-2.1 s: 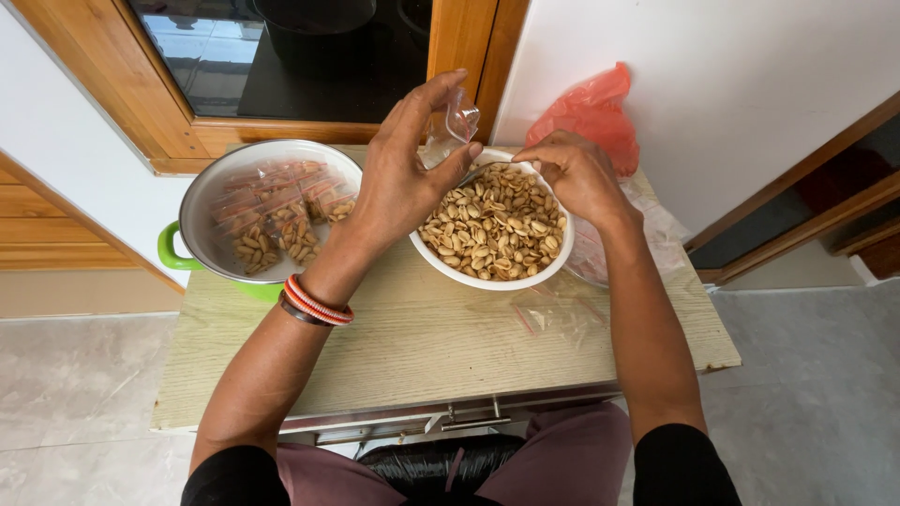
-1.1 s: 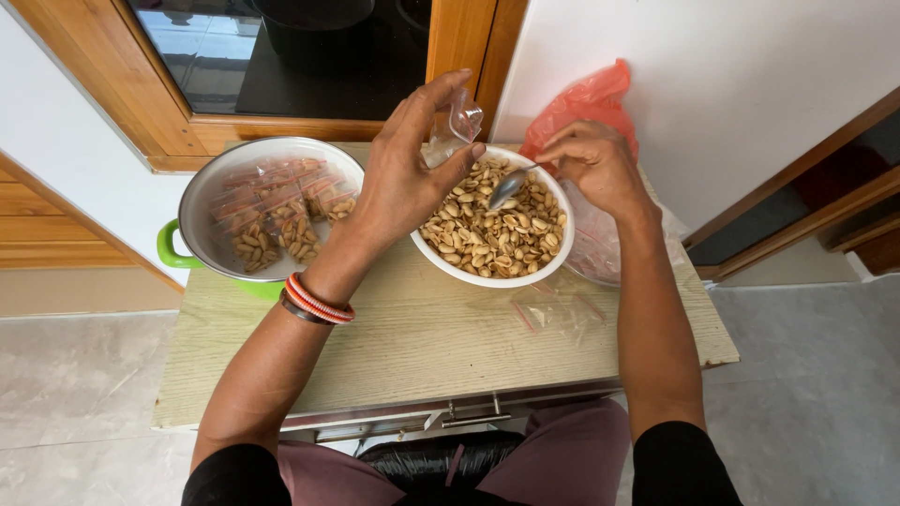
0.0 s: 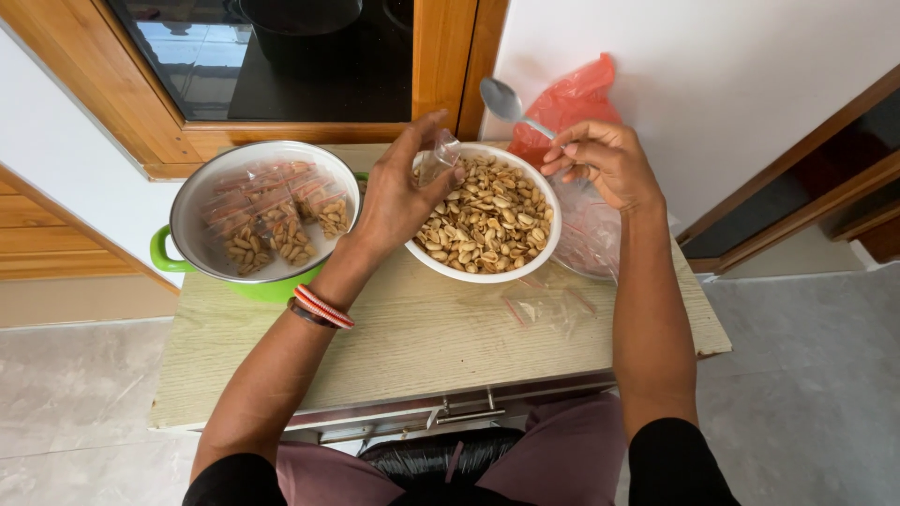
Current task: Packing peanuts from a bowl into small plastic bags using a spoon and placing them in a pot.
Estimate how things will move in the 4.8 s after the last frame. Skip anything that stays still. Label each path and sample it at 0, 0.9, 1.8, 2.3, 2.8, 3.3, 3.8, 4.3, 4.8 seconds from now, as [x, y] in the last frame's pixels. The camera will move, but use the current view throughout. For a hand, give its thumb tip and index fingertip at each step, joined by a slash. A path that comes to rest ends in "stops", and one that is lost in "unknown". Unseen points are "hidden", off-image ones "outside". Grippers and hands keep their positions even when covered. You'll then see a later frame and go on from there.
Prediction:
metal spoon: [534, 125] [567, 136] [534, 161] [544, 153] [543, 150] [545, 150] [544, 154] [540, 155] [533, 159]
small clear zip bag: [436, 159] [430, 153] [450, 178] [452, 180] stops
left hand: [458, 175]/[445, 109] [456, 165]/[438, 98] [468, 200]/[458, 137] [469, 201]/[459, 140] [470, 202]/[466, 143] [470, 206]/[469, 146] [470, 207]/[469, 150] [468, 204]/[460, 145] [469, 204]/[466, 144]
right hand: [564, 149]/[553, 141] [631, 96]/[595, 123] [583, 107]/[553, 145] [604, 101]/[570, 136] [606, 100]/[568, 135] [594, 111]/[565, 138] [583, 117]/[556, 146] [578, 121]/[553, 148] [577, 125]/[548, 153]

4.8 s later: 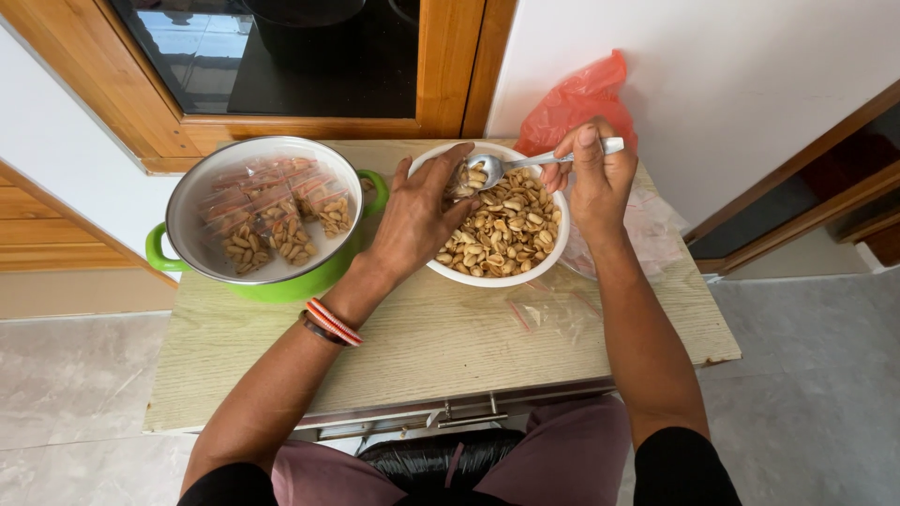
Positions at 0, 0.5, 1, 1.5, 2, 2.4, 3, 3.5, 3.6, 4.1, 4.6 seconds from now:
metal spoon: [541, 160] [546, 157] [571, 135] [552, 150] [530, 165] [582, 164] [562, 169] [597, 149] [591, 152] [557, 163] [570, 156]
small clear zip bag: [458, 184] [457, 183] [446, 171] [427, 152] [427, 158] [436, 168] [444, 169] [434, 164] [442, 171] [452, 180] [457, 183]
left hand: [473, 205]/[471, 143] [473, 203]/[463, 141] [470, 182]/[445, 118] [452, 159]/[411, 97] [452, 165]/[412, 101] [463, 177]/[433, 116] [470, 183]/[442, 122] [461, 180]/[437, 111] [471, 194]/[450, 124] [474, 204]/[462, 137] [477, 204]/[468, 136]
right hand: [588, 126]/[556, 154] [598, 138]/[564, 157] [658, 118]/[611, 133] [628, 120]/[581, 140] [581, 129]/[547, 154] [662, 97]/[616, 142] [597, 98]/[576, 147] [668, 90]/[627, 137] [658, 94]/[618, 137] [602, 103]/[569, 147] [626, 96]/[589, 140]

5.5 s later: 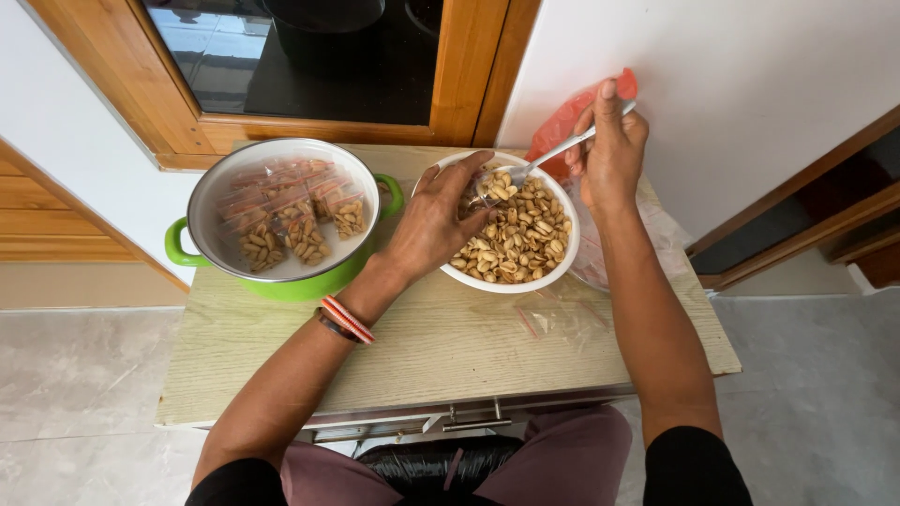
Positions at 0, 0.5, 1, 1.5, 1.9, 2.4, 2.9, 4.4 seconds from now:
metal spoon: [562, 146] [538, 122] [516, 124] [516, 116] [511, 133] [534, 161] [517, 201] [502, 239]
small clear zip bag: [477, 194] [478, 186] [477, 186] [478, 186] [476, 189] [459, 173] [460, 174] [490, 170]
left hand: [495, 216]/[490, 154] [495, 210]/[487, 149] [499, 207]/[487, 148] [500, 205]/[487, 145] [500, 206]/[483, 147] [485, 184]/[455, 122] [483, 185]/[457, 122] [478, 178]/[465, 138]
right hand: [611, 84]/[579, 133] [584, 21]/[567, 89] [560, 15]/[556, 93] [574, 9]/[566, 83] [568, 34]/[560, 103] [592, 156]/[573, 164] [534, 241]/[527, 221] [510, 153]/[513, 144]

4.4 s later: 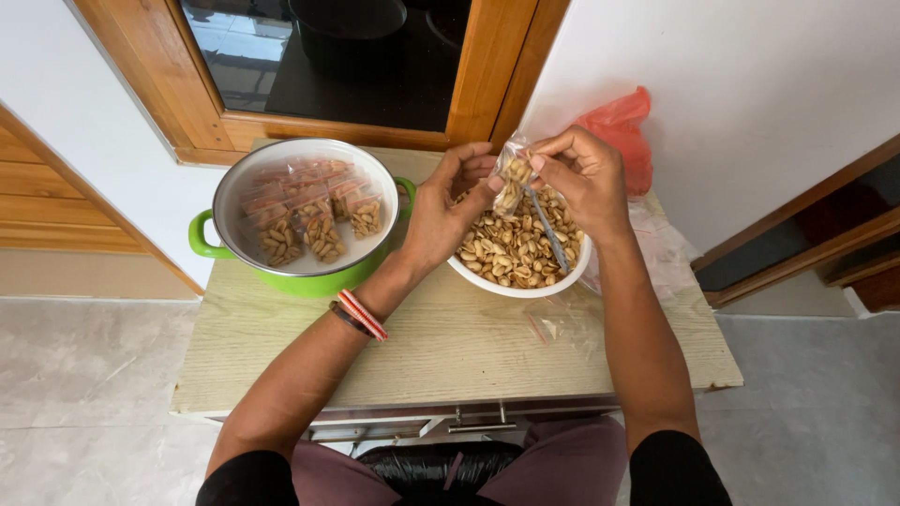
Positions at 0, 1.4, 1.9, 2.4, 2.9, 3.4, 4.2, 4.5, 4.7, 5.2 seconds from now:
left hand: [501, 183]/[490, 144] [513, 188]/[512, 170] [511, 195]/[504, 163] [505, 187]/[497, 158] [507, 190]/[497, 172] [495, 172]/[494, 154] [488, 168]/[489, 152] [491, 172]/[493, 153] stops
right hand: [532, 160]/[535, 152] [512, 173]/[513, 161] [507, 186]/[516, 148] [508, 193]/[522, 134] [504, 193]/[518, 142] [503, 192]/[515, 144] [509, 177]/[501, 169] [515, 173]/[511, 170] [512, 175]/[517, 142] [522, 171]/[525, 149]

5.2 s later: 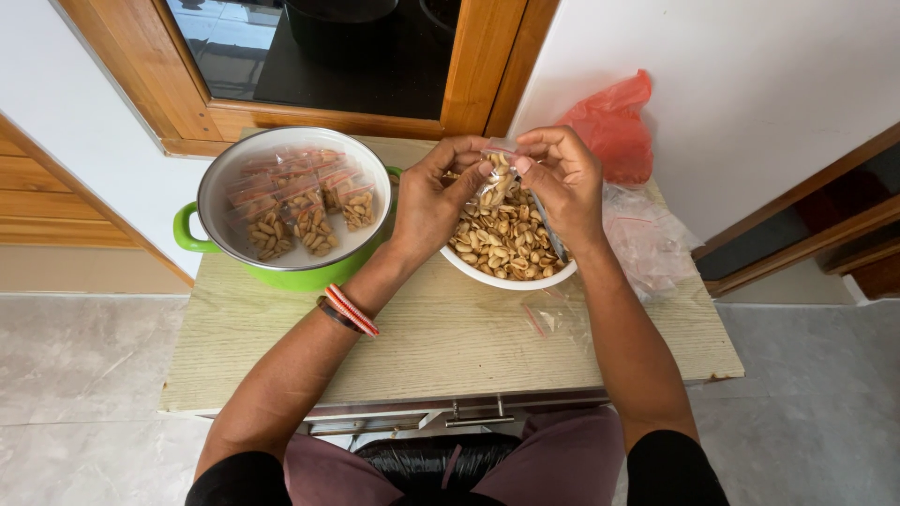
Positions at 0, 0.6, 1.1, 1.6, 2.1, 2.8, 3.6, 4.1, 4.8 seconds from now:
small clear zip bag: [498, 174] [500, 178] [501, 174] [502, 166] [504, 155] [498, 151] [514, 155] [506, 171] [490, 171]
left hand: [492, 163]/[491, 140] [492, 169]/[490, 149] [489, 168]/[485, 146] [496, 182]/[490, 143] [498, 186]/[488, 142] [492, 175]/[486, 145] [488, 185]/[491, 153] [500, 182]/[496, 159] [478, 157]/[476, 146]
right hand: [518, 160]/[521, 136] [508, 167]/[520, 128] [500, 180]/[513, 129] [508, 166]/[524, 121] [497, 175]/[515, 122] [496, 181]/[511, 131] [541, 144]/[545, 146] [526, 155]/[526, 161] [485, 205]/[492, 136]

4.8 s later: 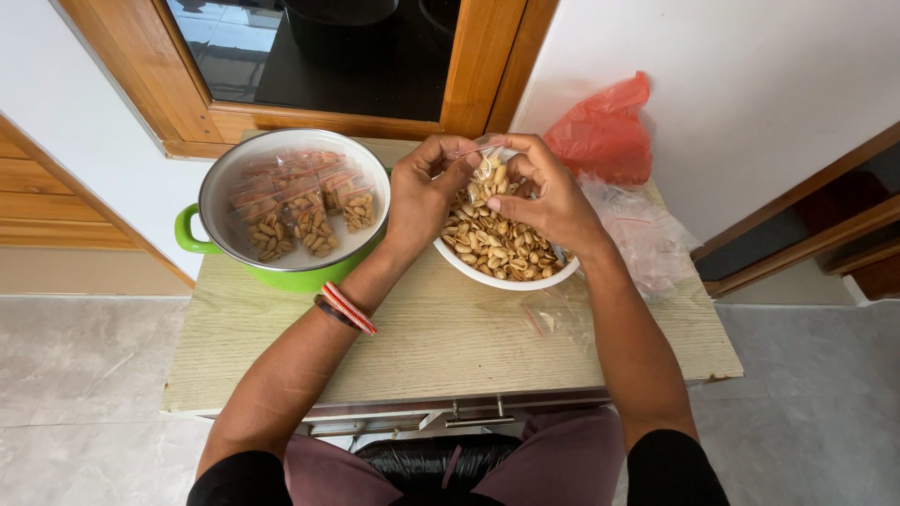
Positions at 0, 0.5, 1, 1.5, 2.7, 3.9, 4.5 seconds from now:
small clear zip bag: [489, 171] [501, 153] [497, 151] [502, 149] [500, 132] stops
left hand: [477, 157]/[475, 146] [484, 172]/[482, 142] [475, 163]/[481, 154] [506, 172]/[504, 131] [498, 134]/[497, 99] [501, 145]/[503, 102] [499, 137]/[505, 108]
right hand: [484, 205]/[492, 136] [514, 137]/[531, 86] [512, 131]/[519, 96] [520, 128]/[526, 96] [515, 140]/[514, 142] [514, 138]/[514, 133] [527, 120]/[525, 117]

